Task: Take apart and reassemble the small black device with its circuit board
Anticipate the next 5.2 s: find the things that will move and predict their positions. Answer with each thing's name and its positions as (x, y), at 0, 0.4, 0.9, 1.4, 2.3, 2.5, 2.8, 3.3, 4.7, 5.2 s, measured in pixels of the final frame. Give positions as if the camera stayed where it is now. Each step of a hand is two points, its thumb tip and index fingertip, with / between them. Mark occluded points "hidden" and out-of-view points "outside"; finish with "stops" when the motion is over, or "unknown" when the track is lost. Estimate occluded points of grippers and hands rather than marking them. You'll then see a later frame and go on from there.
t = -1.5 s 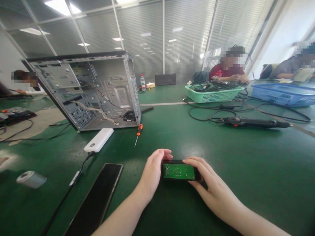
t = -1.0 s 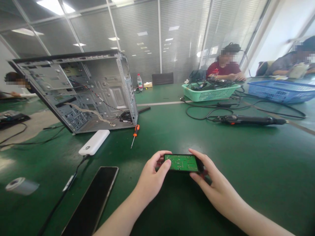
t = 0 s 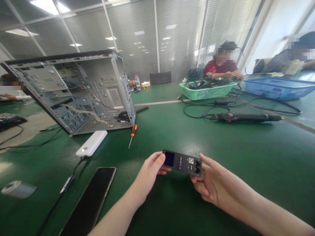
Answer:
black device casing: (182, 163) (179, 164) (182, 165) (182, 165) (179, 170) (170, 170) (168, 171) (179, 170) (183, 168) (183, 169)
green circuit board with display: hidden hidden hidden (181, 161) (180, 166) (176, 165) (172, 165) (184, 155) hidden hidden
left hand: (166, 153)/(169, 157) (161, 151)/(168, 163) (174, 177)/(170, 158) (174, 180)/(172, 156) (174, 178)/(171, 163) stops
right hand: (196, 157)/(191, 168) (194, 158)/(190, 170) (190, 163)/(187, 158) (194, 169)/(190, 160) (179, 169)/(172, 157) (172, 171)/(169, 163) (174, 166)/(170, 162) (182, 137)/(178, 139) unknown

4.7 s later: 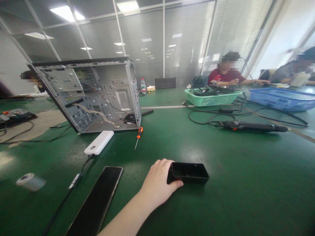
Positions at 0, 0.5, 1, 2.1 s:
left hand: (181, 184)/(178, 169) (181, 183)/(178, 169) (174, 175)/(180, 161) (185, 170)/(180, 164)

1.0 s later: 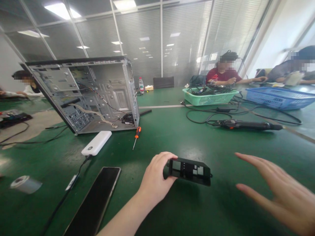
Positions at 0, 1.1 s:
left hand: (171, 174)/(178, 161) (182, 170)/(177, 163)
right hand: (241, 181)/(238, 155) (209, 159)/(202, 161)

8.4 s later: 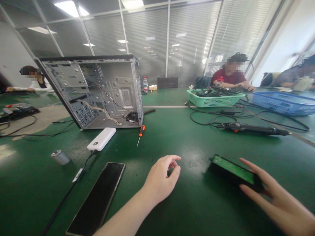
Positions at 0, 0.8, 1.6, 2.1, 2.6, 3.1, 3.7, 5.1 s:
black device casing: (235, 175) (188, 169) (190, 167) (193, 173) (192, 177) (193, 173) (188, 169) (177, 171)
green circuit board with display: (234, 169) (187, 166) (190, 164) hidden hidden hidden (188, 166) (183, 167)
left hand: (178, 167)/(181, 161) (173, 161)/(178, 153) (176, 166)/(181, 151) (182, 169)/(181, 161) (170, 154)/(172, 181) (180, 161)/(181, 164) (179, 175)/(181, 161) (181, 179)/(178, 163)
right hand: (243, 184)/(243, 162) (199, 173)/(192, 158) (197, 172)/(193, 163) (196, 168)/(191, 169) (197, 170)/(199, 189) (199, 167)/(194, 172) (198, 172)/(193, 158) (179, 168)/(178, 164)

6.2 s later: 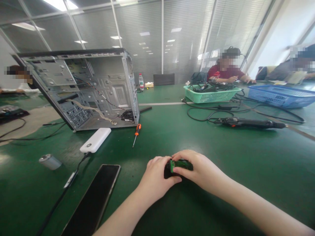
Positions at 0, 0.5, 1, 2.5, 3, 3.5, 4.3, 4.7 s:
black device casing: (175, 171) (184, 172) (177, 169) (187, 169) (186, 169) (184, 166) (185, 167) (187, 169)
green circuit board with display: (181, 166) (186, 157) (196, 160) hidden hidden hidden hidden hidden
left hand: (179, 179)/(175, 163) (179, 178)/(175, 165) (179, 178)/(177, 163) (179, 179)/(175, 163) (179, 179)/(176, 163) (176, 174)/(177, 159) (172, 155)/(173, 161) (171, 151)/(169, 174)
right hand: (175, 169)/(173, 162) (182, 153)/(179, 149) (186, 148)/(181, 154) unknown

